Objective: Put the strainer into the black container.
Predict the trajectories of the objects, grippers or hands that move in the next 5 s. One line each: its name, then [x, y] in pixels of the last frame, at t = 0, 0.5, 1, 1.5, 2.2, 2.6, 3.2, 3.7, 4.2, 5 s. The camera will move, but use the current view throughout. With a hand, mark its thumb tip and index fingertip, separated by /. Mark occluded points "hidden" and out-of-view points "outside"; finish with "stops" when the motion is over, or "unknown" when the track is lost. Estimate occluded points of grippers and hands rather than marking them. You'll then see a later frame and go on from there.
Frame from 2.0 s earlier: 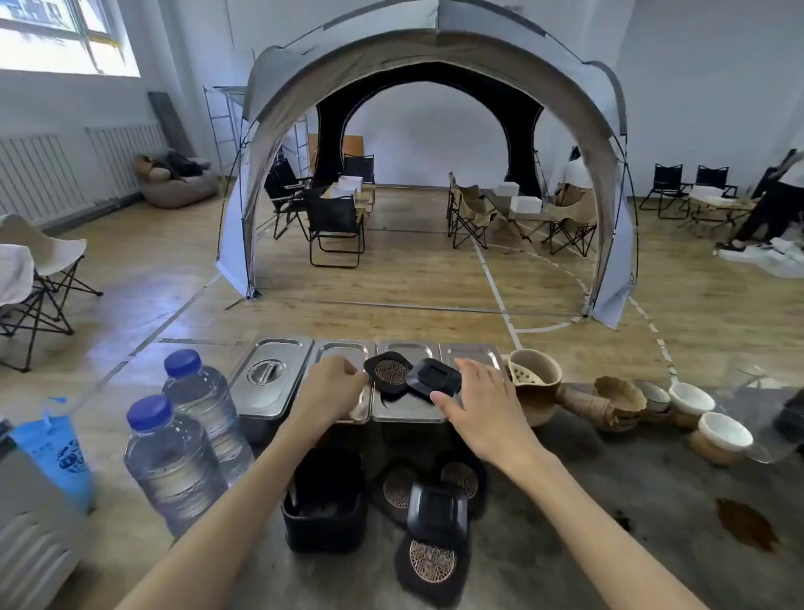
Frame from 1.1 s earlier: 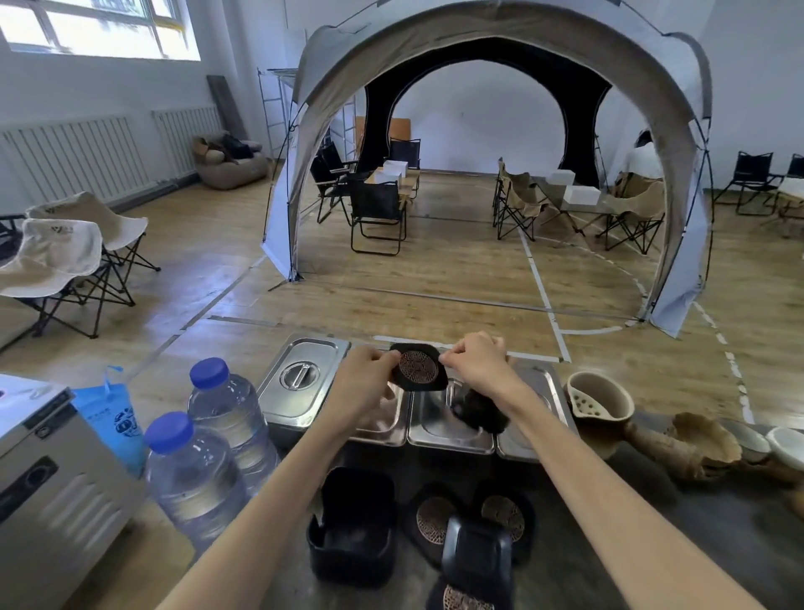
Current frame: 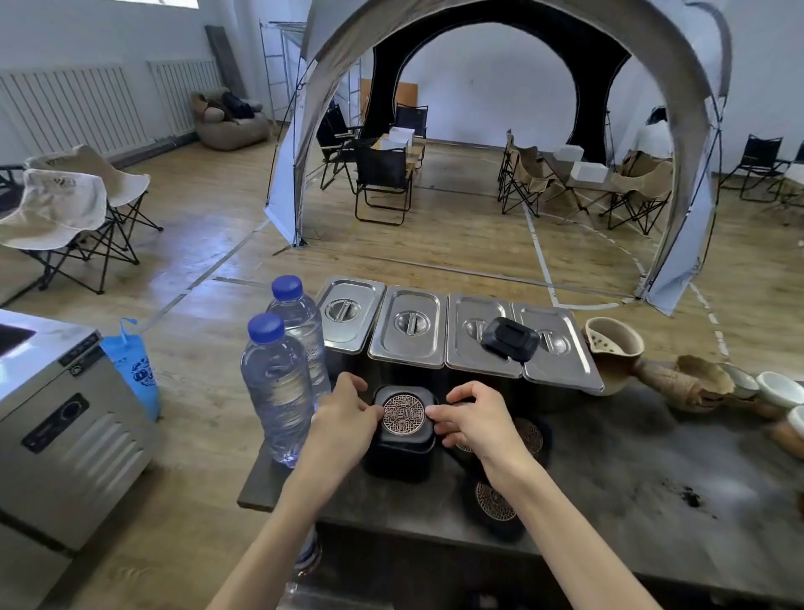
black square strainer with copper mesh: [403, 414] [400, 438] [400, 438] [400, 438] [400, 438] [400, 438] [400, 438] hidden hidden hidden
black square strainer with copper mesh: [511, 338] [511, 338] [511, 338] [511, 338] [505, 319] [471, 317] [409, 401] [403, 426] [400, 434] [400, 434]
left hand: [378, 405]/[365, 389] [363, 422]/[361, 413] [393, 377]/[390, 367] [478, 320]/[475, 328] [482, 312]/[480, 315] [444, 316]/[447, 319] [391, 397]/[365, 376] [375, 417]/[368, 411] [383, 406]/[374, 395] [477, 436]/[486, 438]
right hand: [425, 412]/[447, 400] [421, 440]/[443, 423] [450, 426]/[460, 412] [549, 338]/[548, 349] [527, 330]/[529, 334] [501, 307]/[496, 321] [428, 412]/[438, 398] [419, 439]/[434, 431] [462, 442]/[461, 433] [539, 475]/[539, 479]

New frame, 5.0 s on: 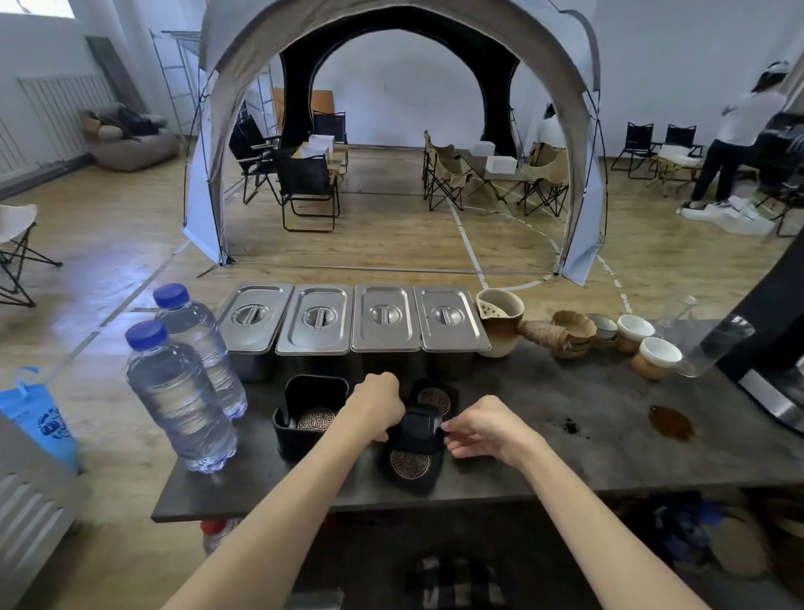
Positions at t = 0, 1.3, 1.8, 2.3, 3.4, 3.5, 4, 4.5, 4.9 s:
black square strainer with copper mesh: [418, 428] [312, 380] [311, 397] [317, 418] [314, 421] [314, 421] [314, 421] hidden hidden
black square strainer with copper mesh: [410, 463] [410, 463] [410, 463] [410, 463] [417, 454] [414, 437] [314, 396] [311, 401] [314, 412]
left hand: [382, 407]/[391, 407] [273, 374]/[291, 373] [281, 388]/[290, 383] [284, 416]/[280, 409] [386, 443]/[387, 444] [386, 425]/[389, 431] [287, 394]/[290, 400] [287, 388]/[290, 391] [279, 402]/[272, 404]
right hand: [443, 431]/[444, 435] [335, 381]/[333, 382] [330, 405]/[342, 396] [340, 423]/[345, 414] [441, 460]/[443, 458] [437, 443]/[441, 438] [336, 399]/[350, 381] [333, 410]/[351, 397] [338, 418]/[352, 404]

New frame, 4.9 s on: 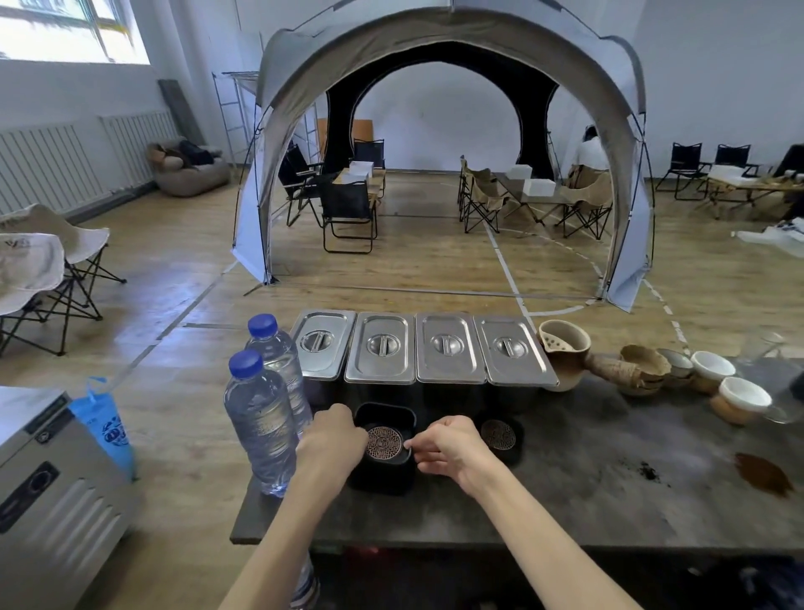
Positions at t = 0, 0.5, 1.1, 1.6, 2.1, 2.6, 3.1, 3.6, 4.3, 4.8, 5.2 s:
black square strainer with copper mesh: [498, 435] [498, 435] [498, 435] [509, 428] [395, 420] [381, 437] [381, 447] stops
black square strainer with copper mesh: [449, 456] [449, 456] [449, 456] [449, 456] [449, 456] [449, 456] [449, 456] [449, 456] [468, 464] [474, 438] [404, 417]
left hand: [349, 431]/[341, 432] [373, 396]/[362, 397] [478, 420]/[472, 419] [484, 418]/[485, 432] [367, 417]/[370, 424] [351, 426]/[347, 421] [352, 416]/[352, 406] [436, 435]/[433, 449] [431, 440]/[434, 452] [444, 433]/[439, 446] [372, 412]/[374, 426]
right hand: [407, 450]/[422, 436] [461, 451]/[466, 441] [531, 442]/[532, 447] [530, 432]/[532, 431] [417, 427]/[438, 410] [398, 449]/[417, 437] [435, 448]/[439, 449] [478, 469]/[480, 470] [487, 472]/[491, 471] [496, 448]/[498, 449] [427, 424]/[429, 426]

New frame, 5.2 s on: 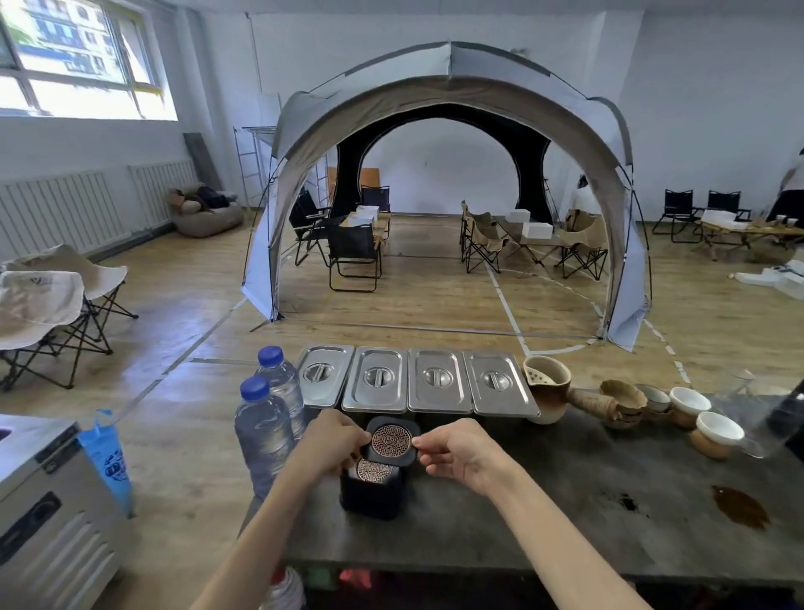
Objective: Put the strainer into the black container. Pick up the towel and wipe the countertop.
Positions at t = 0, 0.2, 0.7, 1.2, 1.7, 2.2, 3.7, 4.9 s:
black square strainer with copper mesh: [391, 440] [378, 448] [379, 456] stops
left hand: [363, 436]/[365, 449] [353, 439]/[357, 446] [349, 451]/[348, 455] [340, 453]/[334, 451] [340, 457]/[336, 461] [343, 461]/[340, 477] [495, 584]/[502, 596] outside
right hand: [412, 447]/[413, 448] [397, 454]/[398, 457] [391, 457]/[396, 459] [389, 463]/[400, 464] [396, 463]/[403, 469] [419, 456]/[419, 469] outside outside

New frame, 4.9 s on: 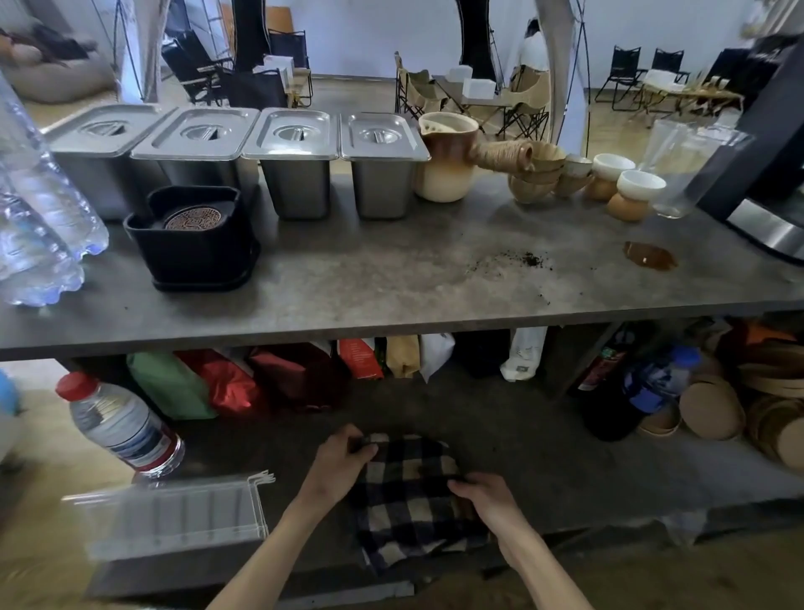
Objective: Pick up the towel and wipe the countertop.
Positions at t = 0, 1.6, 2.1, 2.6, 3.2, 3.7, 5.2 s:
black and beige checkered towel: [412, 497] [466, 457] [616, 367] [754, 202] [688, 219] [678, 220] [491, 230]
right hand: [448, 480]/[446, 485] [519, 529]/[490, 531] [681, 406]/[621, 400] outside/[773, 232] [737, 233]/[758, 228] [722, 230]/[698, 210] [519, 243]/[516, 217]

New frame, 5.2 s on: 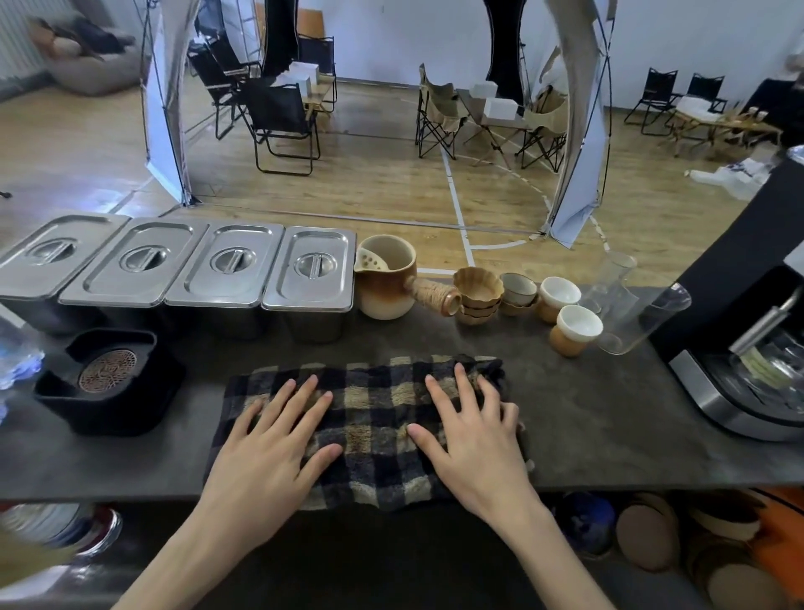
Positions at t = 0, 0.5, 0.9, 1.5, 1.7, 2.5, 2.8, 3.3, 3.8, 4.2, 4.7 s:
black and beige checkered towel: [367, 430] [325, 433] [349, 432] [494, 430] [532, 430] [502, 434] [406, 438] [333, 417] [425, 412] [531, 423] [574, 433]
left hand: [335, 441]/[328, 388] [288, 441]/[275, 406] [327, 442]/[317, 399] [481, 438]/[460, 387] [517, 435]/[496, 385] [476, 450]/[459, 410] [374, 448]/[363, 410] [300, 417]/[284, 397] [404, 408]/[393, 371] [518, 427]/[504, 381] [531, 418]/[513, 371]
right hand: [413, 420]/[429, 371] [370, 425]/[391, 376] [411, 415]/[428, 374] [557, 422]/[562, 388] [595, 421]/[597, 388] [547, 423]/[549, 386] [453, 422]/[469, 386] [388, 402]/[407, 367] [490, 398]/[500, 366] [597, 415]/[605, 384] [671, 430]/[689, 412]

